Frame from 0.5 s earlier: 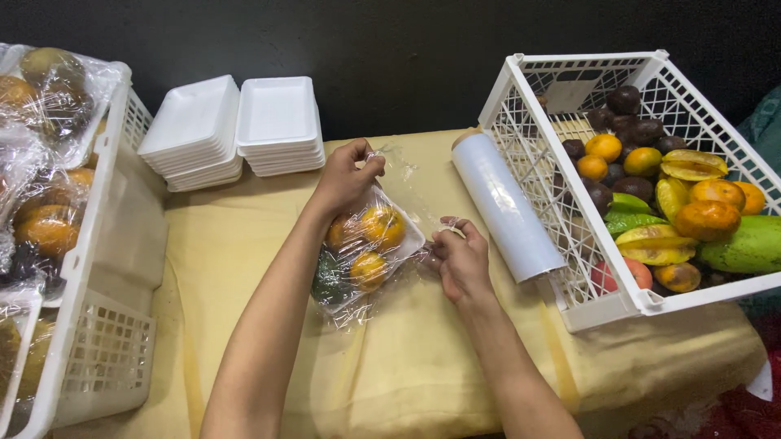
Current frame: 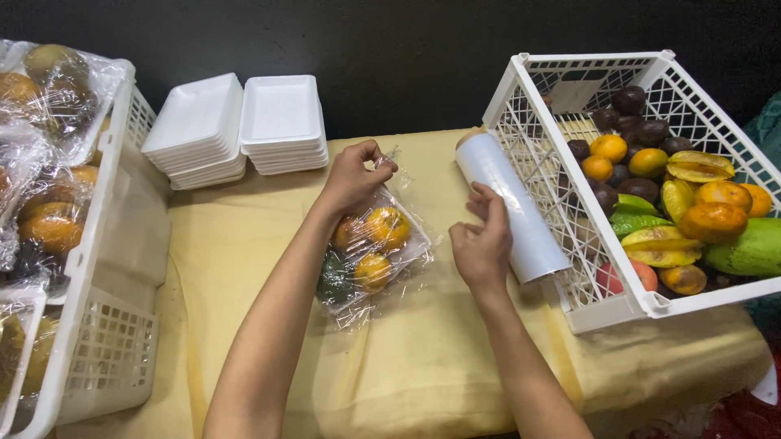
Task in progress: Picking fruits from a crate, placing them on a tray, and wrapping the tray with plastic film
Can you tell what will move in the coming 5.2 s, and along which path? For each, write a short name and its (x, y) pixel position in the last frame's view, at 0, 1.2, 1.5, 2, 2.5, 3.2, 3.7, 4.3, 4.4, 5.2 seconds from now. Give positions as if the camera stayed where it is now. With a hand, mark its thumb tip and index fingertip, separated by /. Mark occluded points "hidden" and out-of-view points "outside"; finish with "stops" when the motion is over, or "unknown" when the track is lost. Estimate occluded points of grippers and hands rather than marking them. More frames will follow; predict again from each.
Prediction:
film-wrapped white tray of oranges and a green fruit: (367, 254) (367, 257) (366, 256) (373, 262) (375, 261) (379, 267) (383, 277) (391, 230) (391, 231) (396, 211)
left hand: (392, 169)/(385, 170) (390, 184)/(384, 197) (388, 165)/(364, 215) (331, 219)/(330, 214) (329, 207)/(334, 199) (340, 220)/(349, 230) (360, 214)/(362, 226) (310, 214)/(329, 220) (342, 216)/(335, 224) (339, 246)/(334, 216)
right hand: (460, 230)/(476, 186) (376, 239)/(407, 183) (379, 240)/(405, 179) (396, 214)/(404, 182) (400, 198)/(397, 205) (415, 212)/(382, 207) (361, 253)/(370, 239) (409, 195)/(402, 192) (409, 198)/(401, 197) (441, 195)/(413, 192)

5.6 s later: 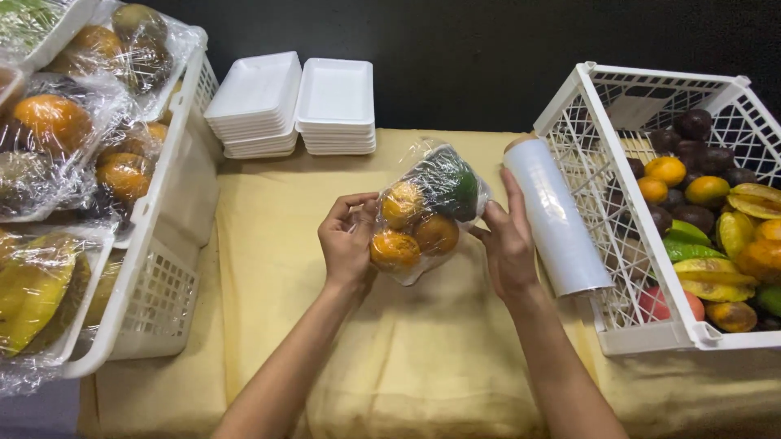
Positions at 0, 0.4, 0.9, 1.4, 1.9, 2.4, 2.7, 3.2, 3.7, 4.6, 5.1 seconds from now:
film-wrapped white tray of oranges and a green fruit: (426, 215) (422, 254) (424, 258) (427, 258) (426, 259) (425, 259) (430, 260) (429, 258) (424, 263) (427, 265) (410, 249)
left hand: (373, 197)/(375, 194) (396, 210)/(398, 210) (414, 240)/(409, 222) (407, 232)/(410, 226) (413, 241)/(411, 231) (412, 246)/(404, 249) (421, 232)/(413, 233) (451, 261)/(456, 237) (410, 281)/(392, 224) (403, 291)/(341, 220) (397, 273)/(365, 228)
right hand: (487, 202)/(509, 170) (442, 210)/(437, 187) (459, 204)/(457, 203) (467, 218)/(462, 223) (475, 217)/(466, 236) (489, 209)/(472, 234) (490, 209)/(474, 235) (458, 234)/(446, 224) (462, 243)/(452, 226) (474, 261)/(490, 214) (473, 248)/(461, 230)

